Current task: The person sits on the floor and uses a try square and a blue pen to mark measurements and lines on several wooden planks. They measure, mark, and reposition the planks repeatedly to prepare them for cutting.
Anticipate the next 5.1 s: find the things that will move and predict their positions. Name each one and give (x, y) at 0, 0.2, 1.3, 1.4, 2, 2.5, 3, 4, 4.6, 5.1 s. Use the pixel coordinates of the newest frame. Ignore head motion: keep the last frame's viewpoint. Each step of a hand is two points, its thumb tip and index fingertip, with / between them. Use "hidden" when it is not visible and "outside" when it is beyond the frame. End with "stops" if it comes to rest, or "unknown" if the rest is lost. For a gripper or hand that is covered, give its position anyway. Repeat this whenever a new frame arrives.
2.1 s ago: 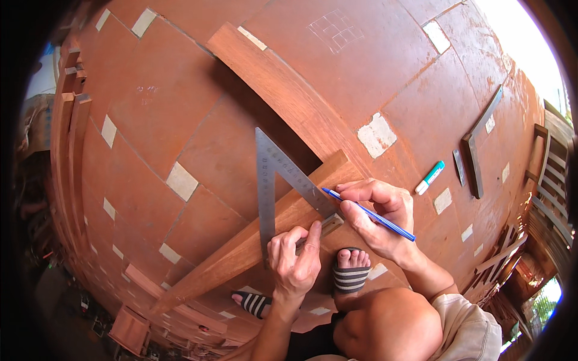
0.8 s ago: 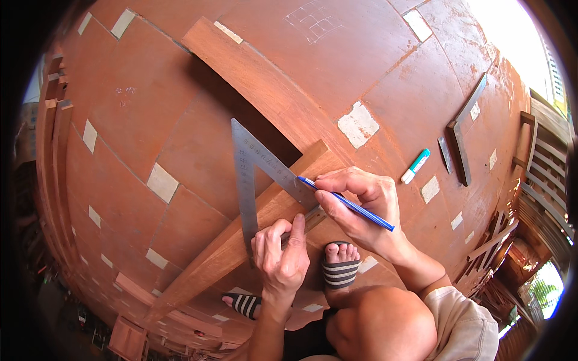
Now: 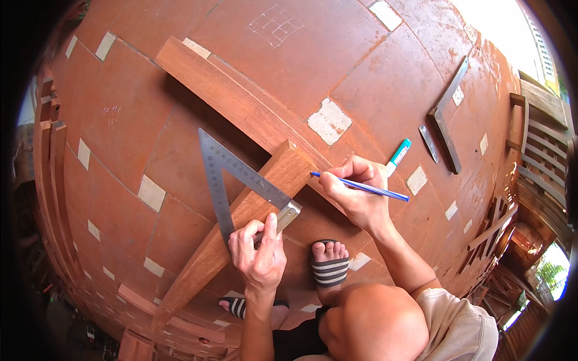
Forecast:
metal triangular try square: (238, 180) (239, 180) (258, 159) (257, 159) (256, 156) (229, 205) (241, 208) (236, 197) stops
blue ballpoint pen: (359, 186) (360, 181) (351, 175) (350, 174) (345, 178) (351, 229) (351, 186) (335, 158) (321, 166) (321, 165)
left hand: (276, 233)/(273, 213) (278, 232)/(275, 212) (296, 217)/(298, 194) (296, 217)/(297, 195) (295, 216)/(296, 192) (241, 256)/(219, 230) (309, 250)/(299, 239) (293, 220)/(291, 201) (292, 217)/(291, 202) (291, 214)/(289, 198)
right hand: (321, 177)/(328, 183) (322, 174)/(333, 185) (315, 166)/(317, 163) (316, 166)/(317, 162) (313, 167)/(316, 163) (322, 218)/(319, 204) (315, 183)/(318, 172) (299, 165)/(308, 160) (289, 178)/(292, 170) (295, 177)/(299, 168)

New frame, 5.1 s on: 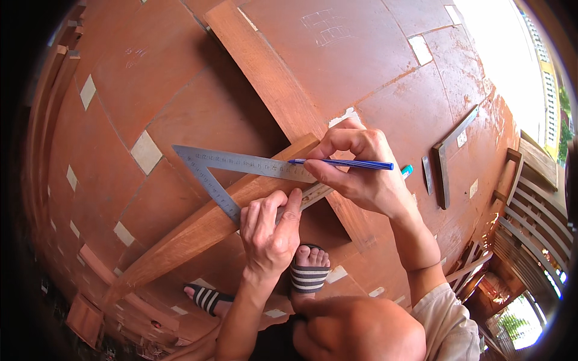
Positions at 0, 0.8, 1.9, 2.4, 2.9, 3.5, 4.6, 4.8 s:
metal triangular try square: (242, 175) (114, 200) (254, 233) (288, 217) (288, 220) (293, 221) (409, 209) (397, 205)
blue ballpoint pen: (341, 163) (277, 173) (324, 257) (359, 245) (343, 229) (348, 241) (420, 218) (415, 212)
long wooden plank: (181, 244) (166, 249) (160, 259) stops
left hand: (293, 208)/(297, 190) (66, 278)/(64, 235) (218, 256)/(219, 268) (263, 207)/(264, 181) (264, 209)/(265, 185) (264, 207)/(266, 182) (115, 285)/(102, 269) (132, 299)/(122, 289)
right hand: (313, 169)/(318, 161) (282, 194)/(258, 164) (302, 247)/(299, 246) (348, 232)/(340, 223) (323, 216)/(321, 207) (331, 229)/(330, 224) (422, 203)/(419, 203) (420, 193)/(417, 191)

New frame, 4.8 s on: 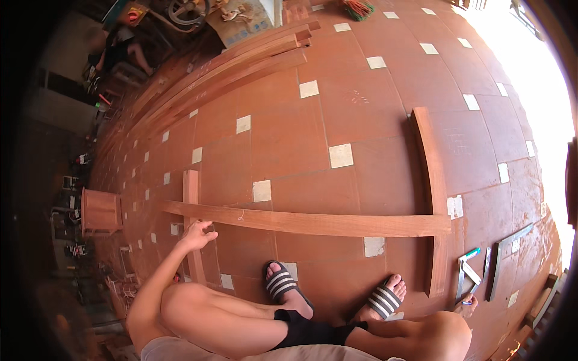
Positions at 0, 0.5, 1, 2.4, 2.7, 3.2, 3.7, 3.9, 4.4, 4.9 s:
blue ballpoint pen: (467, 303) (465, 211) (451, 226) (373, 48) (332, 57) (306, 50) (324, 53) (331, 67) (366, 95) (299, 85)
long wooden plank: (284, 222) (272, 214) (265, 229) (238, 84) (231, 88) (226, 86) (228, 85) (219, 90) stops
left hand: (216, 232)/(209, 221) (231, 207)/(243, 209) (232, 231)/(244, 215) (205, 95)/(220, 100) (208, 94)/(211, 105) (213, 88)/(210, 100) (216, 86)/(212, 99) (216, 98)/(211, 108) (242, 224)/(230, 221) (270, 284)/(253, 287)
right hand: (477, 287)/(474, 288) (448, 220)/(454, 198) (440, 248)/(441, 220) (366, 73)/(359, 48) (327, 71)/(325, 57) (300, 64)/(298, 50) (311, 57)/(325, 47) (317, 67)/(331, 59) (351, 90)/(361, 88) (279, 88)/(289, 86)

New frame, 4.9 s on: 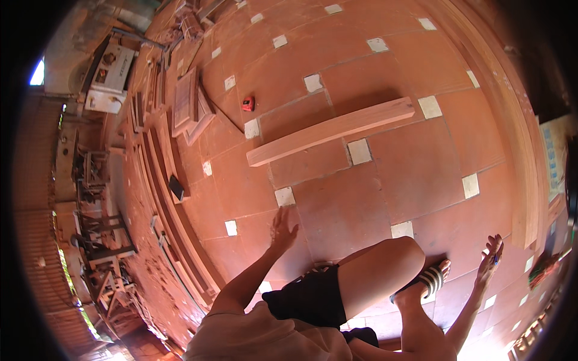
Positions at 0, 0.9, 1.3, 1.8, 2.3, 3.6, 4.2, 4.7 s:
blue ballpoint pen: (495, 259) (305, 101) (224, 109) (202, 164) (190, 192) (233, 179) (239, 184) (240, 186)
left hand: (298, 226)/(287, 206) (310, 245)/(283, 215) (294, 224)/(265, 213) (261, 252)/(238, 259) (264, 255)/(245, 263) (262, 254)/(239, 263) unknown
right hand: (499, 241)/(499, 235) (289, 109)/(291, 98) (217, 126)/(227, 117) (201, 163)/(197, 164) (190, 191)/(182, 186) (231, 186)/(233, 179) (236, 193)/(239, 185) (238, 194)/(240, 186)

